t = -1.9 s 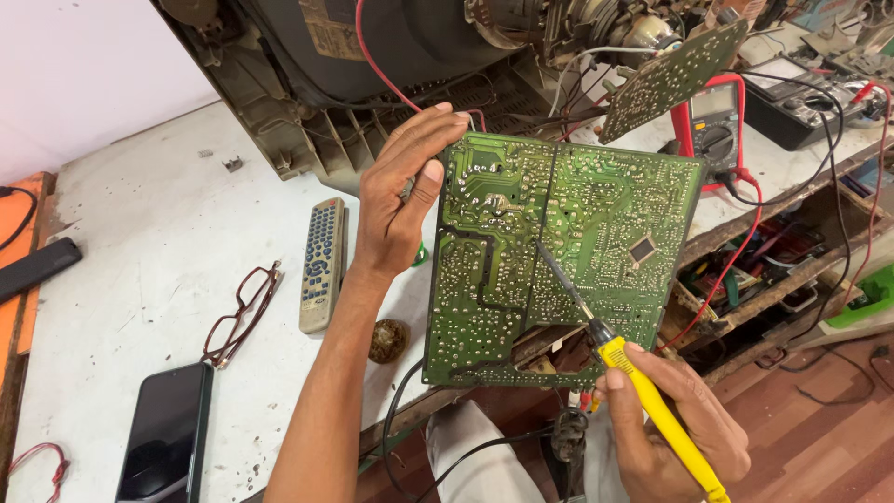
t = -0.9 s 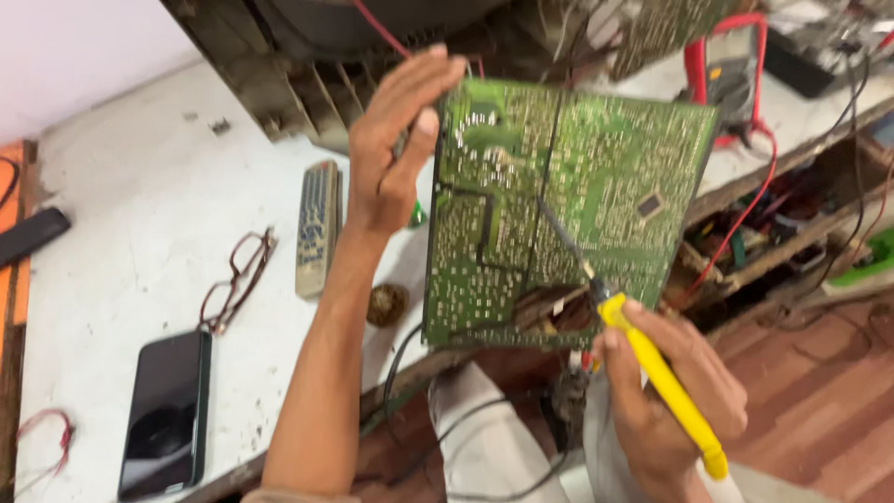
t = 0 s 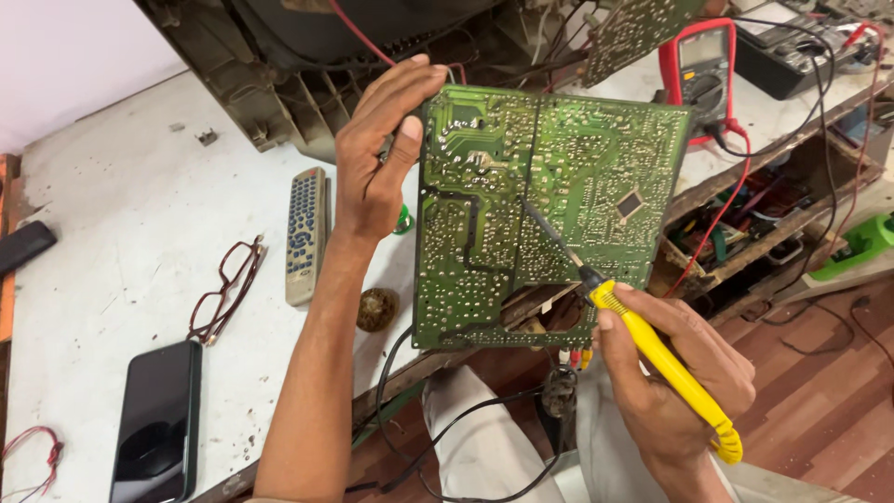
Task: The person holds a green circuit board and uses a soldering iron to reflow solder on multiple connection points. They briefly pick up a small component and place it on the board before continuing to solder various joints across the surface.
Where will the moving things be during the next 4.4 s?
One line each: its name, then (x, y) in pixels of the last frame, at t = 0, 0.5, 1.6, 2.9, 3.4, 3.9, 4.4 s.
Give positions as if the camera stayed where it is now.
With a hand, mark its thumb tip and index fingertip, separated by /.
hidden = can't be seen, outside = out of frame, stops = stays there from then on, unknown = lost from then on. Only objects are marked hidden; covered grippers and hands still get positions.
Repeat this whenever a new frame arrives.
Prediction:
green circuit board: (545, 221) (543, 220) (508, 178) (568, 219) stops
yellow soldering iron: (622, 312) (623, 289) (640, 287) (643, 343) (646, 365) (667, 341) (684, 361)
left hand: (419, 122)/(438, 81) (417, 116)/(438, 76) (346, 54)/(341, 56) (440, 94)/(450, 32) (436, 108)/(446, 38) (442, 95)/(451, 31) (439, 102)/(449, 39)
right hand: (613, 308)/(626, 291) (612, 279)/(626, 265) (611, 265)/(630, 263) (615, 325)/(639, 312) (619, 344)/(648, 329) (647, 327)/(672, 311) (687, 364)/(699, 345)

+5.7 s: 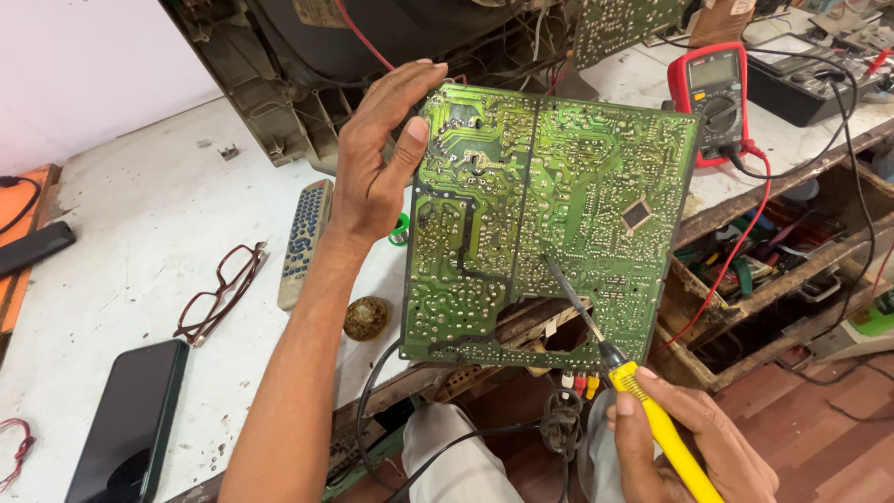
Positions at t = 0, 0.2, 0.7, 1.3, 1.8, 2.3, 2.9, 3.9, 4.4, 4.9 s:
yellow soldering iron: (634, 391) (634, 390) (635, 389) (635, 387) (633, 388) (621, 388) (618, 388) (607, 382) stops
right hand: (629, 389)/(648, 369) (629, 387)/(648, 368) (628, 383)/(647, 364) (627, 385)/(647, 366) (624, 385)/(643, 365) (612, 385)/(632, 364) (609, 384)/(632, 363) (587, 383)/(615, 351) (586, 389)/(611, 356) (581, 389)/(607, 354)

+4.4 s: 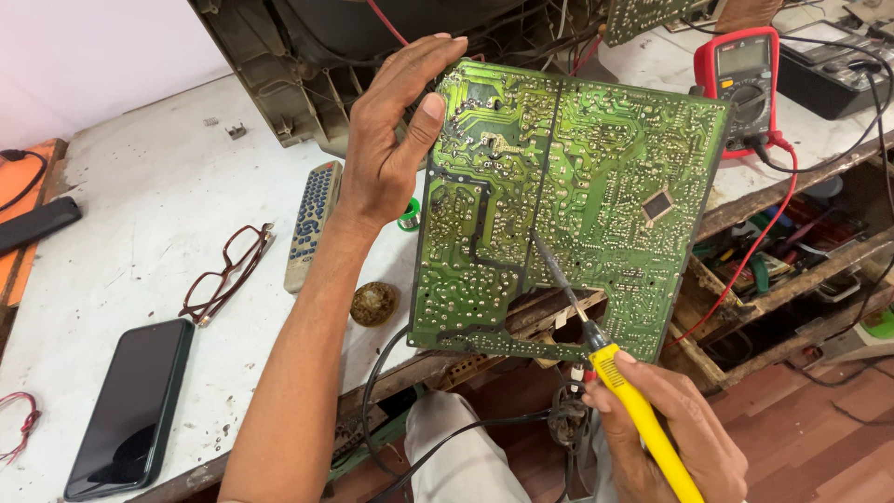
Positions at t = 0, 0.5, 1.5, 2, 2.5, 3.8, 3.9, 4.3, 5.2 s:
yellow soldering iron: (620, 377) (617, 378) (616, 380) (619, 375) (612, 369) (784, 209) (769, 212) (738, 208) (784, 232)
grey remote control: (313, 226) (313, 226) (313, 226) (313, 226) (313, 226) (313, 226) (313, 226) (313, 226) (327, 206)
left hand: (436, 102)/(457, 49) (436, 102)/(458, 49) (436, 102)/(458, 50) (435, 100)/(456, 48) (437, 99)/(456, 44) (432, 94)/(447, 40) (416, 87)/(425, 26) (327, 207)/(314, 150) (335, 257)/(349, 238)
right hand: (598, 382)/(625, 350) (593, 383)/(622, 348) (595, 382)/(622, 351) (599, 381)/(624, 352) (591, 375)/(618, 343) (843, 198)/(805, 216) (842, 198)/(807, 221) (783, 218)/(771, 232) (855, 219)/(820, 242)

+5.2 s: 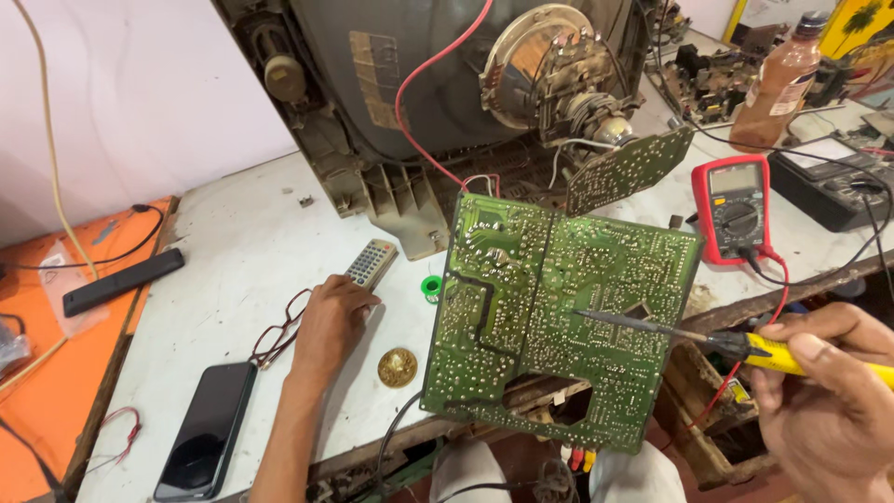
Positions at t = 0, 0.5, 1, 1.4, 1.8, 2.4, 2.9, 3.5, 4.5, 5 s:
yellow soldering iron: (754, 349) (755, 357) (761, 377) (754, 373) (749, 368) (750, 368) (752, 367) (757, 367) stops
small black component: hidden (475, 263) (500, 276) (500, 291) (503, 289) (503, 290) (501, 288) stops
grey remote control: (360, 277) (332, 279) stops
left hand: (365, 315)/(377, 300) (464, 272)/(468, 253) (492, 285)/(497, 264) (498, 295)/(506, 276) (500, 297)/(506, 275) (504, 303)/(503, 279) (498, 297)/(493, 283) (493, 293)/(489, 285) (490, 294)/(487, 287) (499, 294)/(495, 278)
right hand: (818, 348)/(788, 364) (826, 365)/(797, 376) (838, 384)/(812, 391) (834, 380)/(806, 386) (824, 374)/(799, 384) (823, 374)/(800, 383) (828, 372)/(804, 383) (837, 374)/(810, 387) stops

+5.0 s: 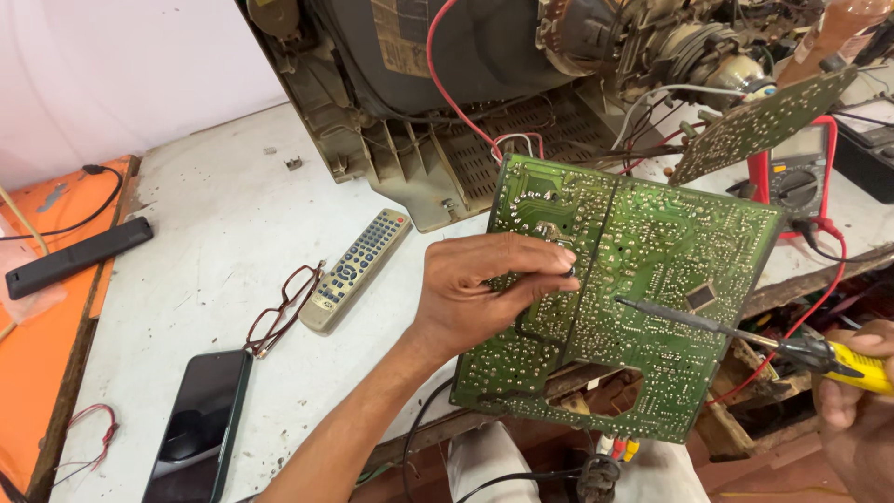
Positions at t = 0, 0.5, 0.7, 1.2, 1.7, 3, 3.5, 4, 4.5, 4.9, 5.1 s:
yellow soldering iron: (807, 354) (803, 353) (806, 349) (788, 349) (767, 304) (709, 294) (709, 289) (699, 298) (680, 320) stops
small black component: (568, 272) (558, 269) (485, 218) hidden hidden hidden hidden hidden hidden hidden hidden
left hand: (566, 285)/(565, 268) (556, 278)/(556, 261) (490, 231)/(486, 215) (414, 246)/(423, 236) (529, 101)/(544, 108) (566, 136)/(575, 137) (561, 139)/(572, 139) (568, 136)/(577, 137) stops
right hand: outside/(867, 375) (891, 371)/(856, 366) (848, 380)/(841, 355) (873, 359)/(842, 363) (803, 309)/(773, 282) (706, 301)/(703, 267) (707, 299)/(704, 265) (695, 299)/(702, 270) (667, 313)/(677, 287) (670, 314)/(683, 283) (665, 315)/(676, 288)

